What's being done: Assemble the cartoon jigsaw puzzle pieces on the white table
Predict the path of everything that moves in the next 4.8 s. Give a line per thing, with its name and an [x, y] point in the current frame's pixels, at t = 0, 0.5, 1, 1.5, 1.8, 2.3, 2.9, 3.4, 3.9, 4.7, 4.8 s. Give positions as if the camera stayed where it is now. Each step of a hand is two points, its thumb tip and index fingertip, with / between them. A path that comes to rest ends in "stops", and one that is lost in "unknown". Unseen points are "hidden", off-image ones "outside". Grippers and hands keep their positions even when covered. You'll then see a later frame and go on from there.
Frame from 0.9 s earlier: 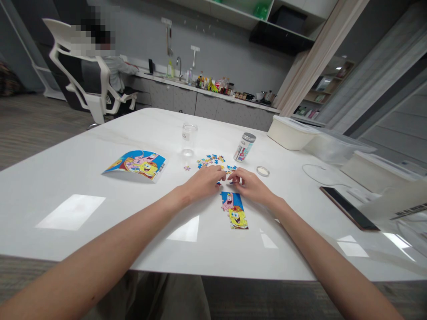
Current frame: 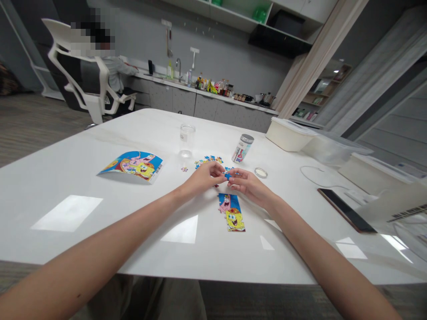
small jigsaw piece: [224, 174] [225, 175] [226, 176] [225, 174] [225, 174] [225, 175] [226, 176] [218, 171] [212, 175] hidden hidden
left hand: [226, 178]/[224, 174] [226, 178]/[227, 177] [227, 180]/[226, 177] [227, 177]/[224, 174] [226, 178]/[224, 173] [227, 180]/[225, 175] [228, 180]/[227, 178] [216, 173]/[218, 172] [209, 175]/[210, 176] [214, 182]/[216, 186] [215, 184]/[216, 186]
right hand: [229, 181]/[229, 175] [228, 181]/[228, 176] [229, 179]/[229, 177] [229, 184]/[229, 177] [229, 182]/[229, 177] [228, 180]/[229, 178] [229, 183]/[227, 177] [233, 173]/[234, 173] [232, 181]/[228, 178] [224, 191]/[217, 184] [225, 189]/[218, 183]

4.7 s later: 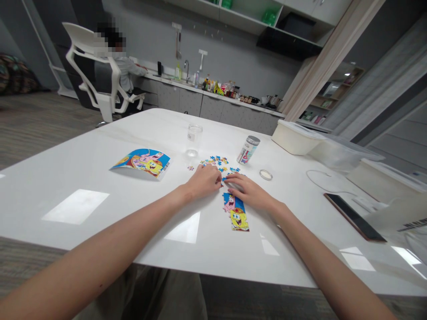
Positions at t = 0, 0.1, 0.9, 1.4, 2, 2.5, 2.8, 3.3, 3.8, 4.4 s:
pile of loose jigsaw pieces: [220, 165] [220, 165] [220, 165] [220, 165] [220, 165] [220, 165] [228, 160] [234, 162] [238, 169] [245, 159]
left hand: [219, 182]/[220, 185] [220, 183]/[221, 186] [219, 182]/[220, 185] [215, 180]/[221, 181] [212, 175]/[215, 176] [211, 177]/[200, 166] [214, 177]/[207, 165] [215, 174]/[215, 168] [225, 191]/[231, 189] [223, 188]/[226, 184]
right hand: [228, 191]/[222, 184] [229, 189]/[223, 183] [231, 188]/[224, 184] [245, 178]/[240, 175] [236, 185]/[227, 178] [233, 180]/[230, 171] [229, 179]/[227, 169] [247, 156]/[231, 154] [249, 177]/[247, 185] [240, 170]/[233, 176]

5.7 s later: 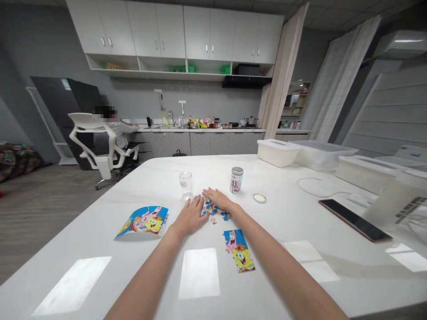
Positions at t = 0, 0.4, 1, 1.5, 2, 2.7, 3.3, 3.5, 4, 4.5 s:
left hand: [209, 213]/[205, 200] [209, 213]/[205, 201] [209, 214]/[207, 201] [209, 214]/[208, 202] [210, 214]/[209, 204] [211, 213]/[210, 205] [210, 212]/[208, 204] [201, 210]/[202, 202] [197, 220]/[201, 206] [201, 215]/[202, 209]
right hand: [205, 196]/[200, 195] [208, 191]/[204, 194] [210, 190]/[207, 193] [210, 191]/[207, 194] [210, 191]/[207, 195] [209, 197]/[206, 199] [208, 204]/[204, 200] stops

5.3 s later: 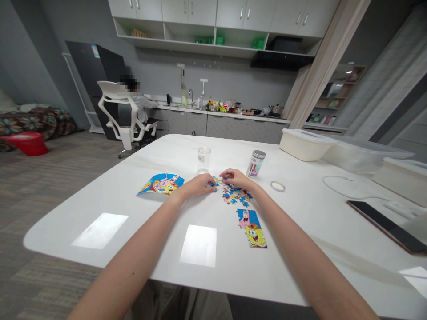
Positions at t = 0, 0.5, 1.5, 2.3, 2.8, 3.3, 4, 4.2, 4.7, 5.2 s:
left hand: [215, 190]/[216, 186] [215, 190]/[216, 187] [216, 191]/[216, 185] [216, 191]/[216, 183] [216, 191]/[217, 185] [217, 191]/[218, 185] [217, 191]/[218, 185] [217, 191]/[218, 185] [222, 190]/[221, 183] [224, 186]/[221, 178]

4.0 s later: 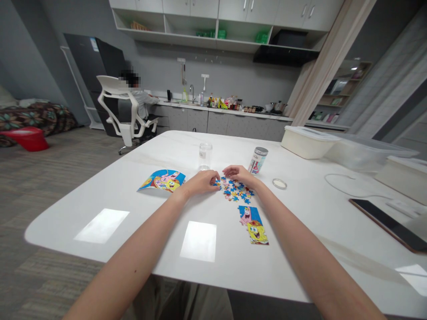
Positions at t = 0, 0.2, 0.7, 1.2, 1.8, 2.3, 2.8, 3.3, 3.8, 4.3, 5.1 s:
left hand: [218, 188]/[219, 182] [218, 188]/[220, 182] [224, 187]/[223, 179] [226, 183]/[223, 175] [221, 181]/[221, 174] [199, 178]/[208, 174] [207, 191]/[211, 184] [208, 185]/[208, 179] [211, 186]/[209, 184] [209, 184]/[209, 183] [209, 183]/[207, 182]
right hand: [230, 180]/[223, 173] [226, 180]/[222, 175] [225, 180]/[222, 176] [225, 177]/[222, 176] [225, 177]/[222, 175] [225, 177]/[222, 175] [225, 177]/[222, 175] [225, 177]/[222, 175] [217, 183]/[217, 182] [218, 185]/[219, 184] [216, 187]/[216, 187]

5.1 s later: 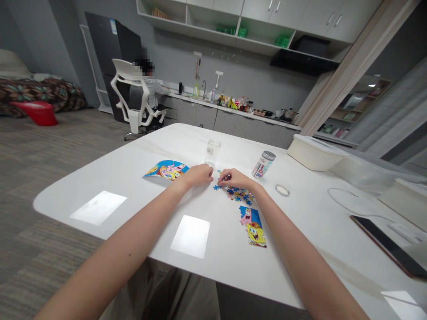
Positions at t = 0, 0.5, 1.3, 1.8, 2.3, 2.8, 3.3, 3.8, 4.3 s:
right hand: [219, 184]/[218, 184] [219, 181]/[219, 182] [225, 187]/[224, 185] [222, 184]/[224, 180] [216, 180]/[216, 180] [216, 181]/[215, 178] [216, 182]/[212, 178] [216, 181]/[213, 179] [220, 180]/[217, 179]

